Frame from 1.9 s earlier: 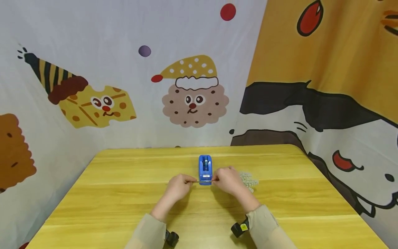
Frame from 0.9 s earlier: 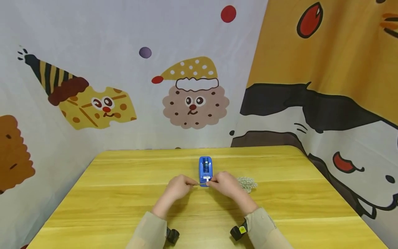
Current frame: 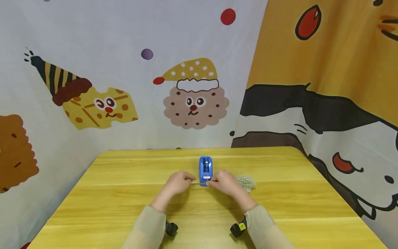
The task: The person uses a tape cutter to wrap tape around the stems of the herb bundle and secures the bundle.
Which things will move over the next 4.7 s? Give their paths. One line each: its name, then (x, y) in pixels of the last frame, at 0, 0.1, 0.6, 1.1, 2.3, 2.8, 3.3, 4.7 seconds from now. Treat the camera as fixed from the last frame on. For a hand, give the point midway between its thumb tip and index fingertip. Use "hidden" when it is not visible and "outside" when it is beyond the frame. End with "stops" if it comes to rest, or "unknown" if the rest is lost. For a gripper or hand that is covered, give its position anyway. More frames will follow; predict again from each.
left hand: (194, 180) (194, 176) (200, 159) (203, 161) (203, 162) (203, 162) (202, 166) (194, 181)

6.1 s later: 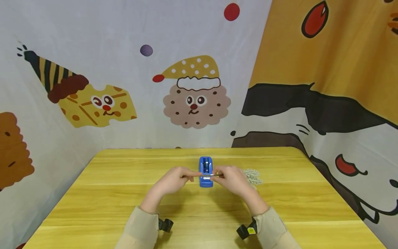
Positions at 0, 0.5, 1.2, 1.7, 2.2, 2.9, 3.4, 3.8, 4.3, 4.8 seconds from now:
herb bundle with thin stems and pale green tips: (215, 176) (215, 175) (214, 175) (215, 177) (215, 177) (217, 183) (216, 195) (216, 198) stops
left hand: (196, 177) (195, 176) (195, 176) (195, 178) (195, 178) (193, 188) (192, 200) (191, 204) stops
right hand: (213, 180) (212, 177) (212, 176) (214, 178) (213, 179) (216, 185) (219, 197) (220, 200) stops

